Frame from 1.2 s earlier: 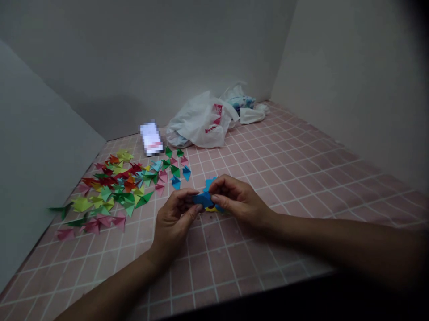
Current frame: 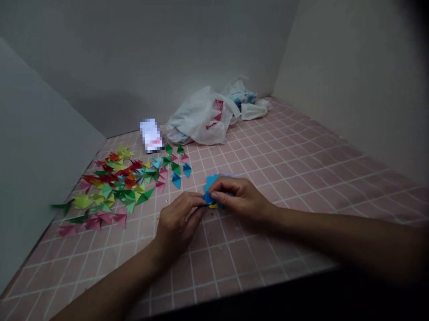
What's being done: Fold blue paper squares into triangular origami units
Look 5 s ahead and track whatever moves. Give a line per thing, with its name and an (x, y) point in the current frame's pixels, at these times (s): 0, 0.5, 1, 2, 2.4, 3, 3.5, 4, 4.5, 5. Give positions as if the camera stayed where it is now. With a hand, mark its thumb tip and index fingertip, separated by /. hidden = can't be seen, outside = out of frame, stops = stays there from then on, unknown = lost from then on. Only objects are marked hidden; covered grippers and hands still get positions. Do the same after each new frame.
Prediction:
folded blue origami paper: (208, 199) (206, 205) (208, 208) (209, 210) stops
right hand: (210, 195)/(213, 202) (211, 201)/(214, 209) (211, 203)/(213, 209) (210, 205)/(215, 212) (210, 207)/(216, 213) (209, 208)/(216, 214) (211, 207)/(216, 213) (209, 205)/(213, 210) (211, 205)/(214, 210) (210, 205)/(211, 208)

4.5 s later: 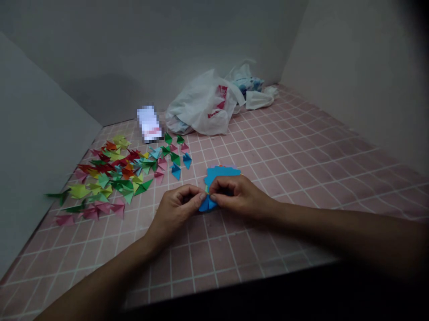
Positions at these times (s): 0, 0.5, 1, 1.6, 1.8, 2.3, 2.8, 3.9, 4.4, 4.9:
folded blue origami paper: (208, 203) (210, 204) (201, 199) (203, 202) (201, 197) (204, 197) (199, 193) (204, 198) stops
left hand: (206, 195)/(206, 202) (205, 198)/(204, 203) (200, 191)/(199, 195) (201, 194)/(200, 199) (197, 191)/(198, 195) (194, 191)/(195, 196) (194, 185)/(192, 190) (194, 192)/(197, 198) (198, 193)/(201, 199) (201, 195)/(204, 200)
right hand: (211, 197)/(215, 202) (210, 197)/(211, 200) (208, 201)/(206, 207) (208, 204)/(204, 210) (208, 197)/(208, 202) (205, 201)/(208, 195) (208, 198)/(208, 198) (209, 199)/(207, 198) (207, 199)/(212, 202) (208, 201)/(213, 205)

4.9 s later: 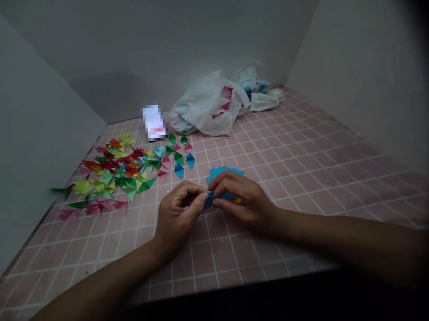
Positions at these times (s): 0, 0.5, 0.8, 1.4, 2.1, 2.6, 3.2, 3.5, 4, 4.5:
left hand: (205, 194)/(208, 200) (208, 196)/(210, 201) (208, 198)/(210, 203) (204, 193)/(204, 201) (204, 192)/(204, 198) (207, 194)/(206, 200) (206, 191)/(204, 198) (205, 193)/(205, 200) (209, 195)/(203, 185) (210, 190)/(203, 181)
right hand: (212, 201)/(217, 206) (212, 197)/(219, 204) (213, 197)/(220, 205) (213, 200)/(217, 204) (208, 202)/(218, 206) (210, 204)/(222, 208) (211, 203)/(219, 208) (212, 200)/(215, 200) (215, 191)/(218, 196) (211, 191)/(214, 195)

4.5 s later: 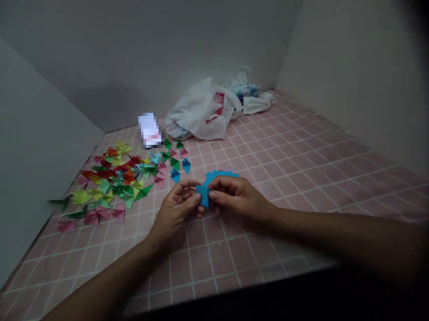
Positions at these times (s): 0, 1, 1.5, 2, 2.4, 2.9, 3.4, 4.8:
left hand: (204, 195)/(198, 186) (204, 196)/(200, 184) (202, 197)/(198, 184) (201, 202)/(197, 190) (204, 202)/(204, 200) (199, 201)/(204, 202) (194, 201)/(206, 201) (197, 191)/(193, 194)
right hand: (205, 196)/(208, 199) (205, 202)/(208, 201) (206, 199)/(206, 200) (210, 201)/(211, 200) (210, 199)/(212, 199) (212, 194)/(211, 187) (210, 195)/(210, 196) (209, 195)/(211, 193)

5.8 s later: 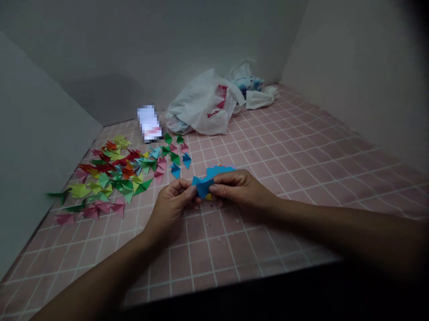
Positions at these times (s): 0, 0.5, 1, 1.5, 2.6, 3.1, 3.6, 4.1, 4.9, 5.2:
folded blue origami paper: (203, 186) (205, 187) (205, 188) (204, 187) (204, 188) (208, 188) (205, 189) (206, 190) (207, 195) (207, 195)
left hand: (201, 187)/(195, 192) (203, 187)/(195, 191) (203, 190)/(198, 195) (204, 191)/(200, 193) (203, 189)/(199, 190) (200, 192)/(199, 194) (205, 195)/(197, 181) (205, 198)/(201, 187) (207, 198)/(201, 197) (209, 199)/(201, 197)

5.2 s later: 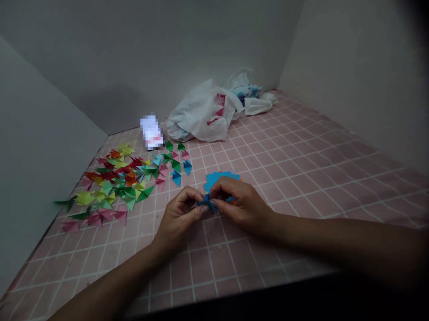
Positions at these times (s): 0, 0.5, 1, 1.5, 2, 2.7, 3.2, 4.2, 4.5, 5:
folded blue origami paper: (207, 202) (207, 199) (208, 200) (206, 202) (205, 202) (201, 202) (199, 195) (198, 193) (199, 192) (200, 196)
left hand: (209, 207)/(201, 204) (207, 205)/(198, 202) (208, 205)/(198, 202) (208, 207)/(208, 204) (208, 207)/(208, 208) (203, 204)/(201, 207) (204, 199)/(201, 203) (203, 195)/(196, 197) (204, 197)/(198, 197) (204, 200)/(199, 191)

